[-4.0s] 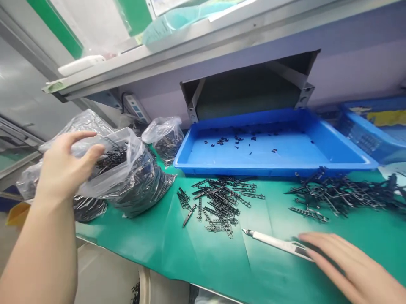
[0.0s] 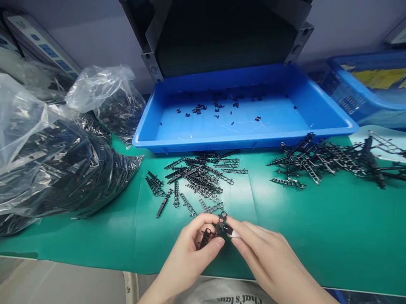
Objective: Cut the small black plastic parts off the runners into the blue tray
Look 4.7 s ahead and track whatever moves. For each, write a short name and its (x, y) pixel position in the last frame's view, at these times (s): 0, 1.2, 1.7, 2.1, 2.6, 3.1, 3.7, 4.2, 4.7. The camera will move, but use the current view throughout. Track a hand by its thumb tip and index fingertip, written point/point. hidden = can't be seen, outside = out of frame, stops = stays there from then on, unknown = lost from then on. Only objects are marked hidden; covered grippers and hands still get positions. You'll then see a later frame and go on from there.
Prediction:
white craft knife: (236, 235) hidden hidden hidden (235, 239) (232, 238) (222, 218) (241, 238) (226, 231)
bunch of black plastic strips: (213, 232) hidden hidden (213, 235) (210, 234) (209, 233) (176, 234) (197, 231) (202, 224)
black plastic strip: hidden hidden hidden hidden (207, 210) (207, 210) (205, 209) (211, 246) (213, 219)
left hand: (222, 235)/(221, 224) (213, 222)/(209, 213) unknown

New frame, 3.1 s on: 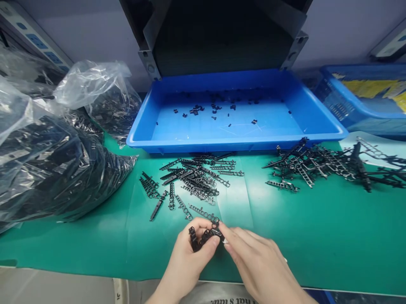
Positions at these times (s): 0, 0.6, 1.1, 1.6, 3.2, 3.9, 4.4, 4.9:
white craft knife: (227, 241) (217, 221) (236, 242) (221, 234) (234, 220) (221, 233) (220, 237) (218, 238)
bunch of black plastic strips: (204, 236) (170, 238) (192, 235) (197, 228) (170, 224) (196, 228) (195, 230) (194, 232)
black plastic strip: (203, 213) (200, 212) (206, 250) (209, 223) hidden hidden hidden hidden
left hand: (216, 233)/(214, 235) (181, 228)/(182, 234) (206, 236)/(204, 233) (210, 227)/(208, 224) (187, 221)/(183, 224) (211, 227)/(207, 229) (210, 228)/(206, 231) (208, 229)/(203, 233)
right hand: (230, 243)/(215, 223) (211, 221)/(212, 217) (228, 237)/(215, 244) (221, 237)/(208, 219) (226, 216)/(219, 218) (221, 236)/(207, 221) (220, 241)/(206, 222) (219, 241)/(204, 222)

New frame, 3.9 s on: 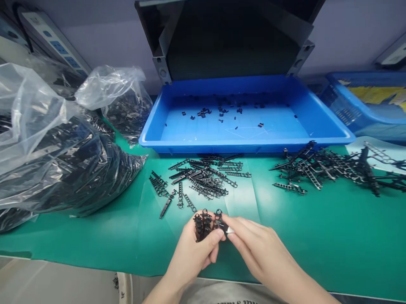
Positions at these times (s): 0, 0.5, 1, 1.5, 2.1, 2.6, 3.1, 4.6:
white craft knife: (232, 231) (231, 234) (229, 235) (224, 233) (244, 235) (244, 230) (252, 227) (238, 235)
bunch of black plastic strips: (207, 225) (207, 227) (205, 229) (203, 229) (202, 217) (203, 219) (212, 228) (176, 209)
black plastic strip: (190, 203) (190, 203) (190, 203) (190, 203) hidden hidden (229, 227) hidden
left hand: (223, 224)/(218, 227) (222, 225)/(217, 228) (220, 226)/(214, 231) (217, 224)/(213, 237) (187, 216)/(205, 212) (185, 213)/(199, 216) (230, 233)/(221, 229) (182, 207)/(176, 202)
right hand: (232, 233)/(217, 219) (231, 238)/(216, 220) (230, 239)/(215, 220) (229, 235)/(216, 219) (231, 230)/(223, 215) (232, 226)/(224, 216) (234, 222)/(236, 236) (230, 233)/(219, 214)

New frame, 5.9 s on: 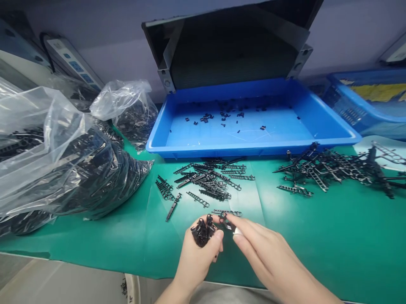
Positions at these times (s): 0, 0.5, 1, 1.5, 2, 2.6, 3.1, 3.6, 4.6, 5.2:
white craft knife: (239, 232) (234, 237) (231, 238) (242, 235) (243, 229) (236, 242) (233, 242) (245, 225) (251, 227) (241, 243)
bunch of black plastic strips: (204, 231) (204, 233) (204, 234) (168, 213) (203, 243) (207, 231) (205, 231) (203, 229) (219, 232) (211, 231)
black plastic strip: (173, 207) (173, 207) (173, 207) (175, 201) (221, 240) (223, 231) (222, 230) hidden hidden hidden
black plastic strip: (226, 212) (226, 212) (226, 212) (226, 212) (226, 212) (226, 212) (226, 212) (226, 213) (232, 235) (229, 232)
left hand: (221, 227)/(219, 223) (221, 229)/(218, 225) (220, 229)/(218, 227) (179, 211)/(172, 206) (219, 246)/(213, 248) (224, 234)/(218, 237) (222, 233)/(217, 233) (222, 230)/(216, 235) (240, 238)/(236, 240) (230, 233)/(228, 245)
right hand: (238, 234)/(224, 217) (235, 240)/(221, 223) (233, 239)/(219, 220) (232, 233)/(222, 214) (224, 228)/(223, 236) (236, 246)/(220, 228) (235, 242)/(220, 224) (236, 224)/(230, 208) (236, 224)/(234, 227) (242, 246)/(226, 228)

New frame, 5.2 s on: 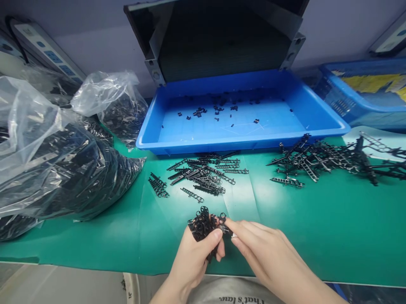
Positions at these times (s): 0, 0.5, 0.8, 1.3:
white craft knife: (235, 236) (231, 235) (234, 226) (222, 188)
bunch of black plastic strips: (204, 225) (203, 225) (200, 223) outside
black plastic strip: (223, 225) (220, 224) (216, 218) hidden
left hand: (223, 227)/(222, 238) (223, 224)/(220, 233) (219, 223)/(217, 229) (19, 206)/outside
right hand: (236, 239)/(219, 222) (233, 235)/(219, 220) (234, 226)/(222, 210) (216, 191)/(221, 191)

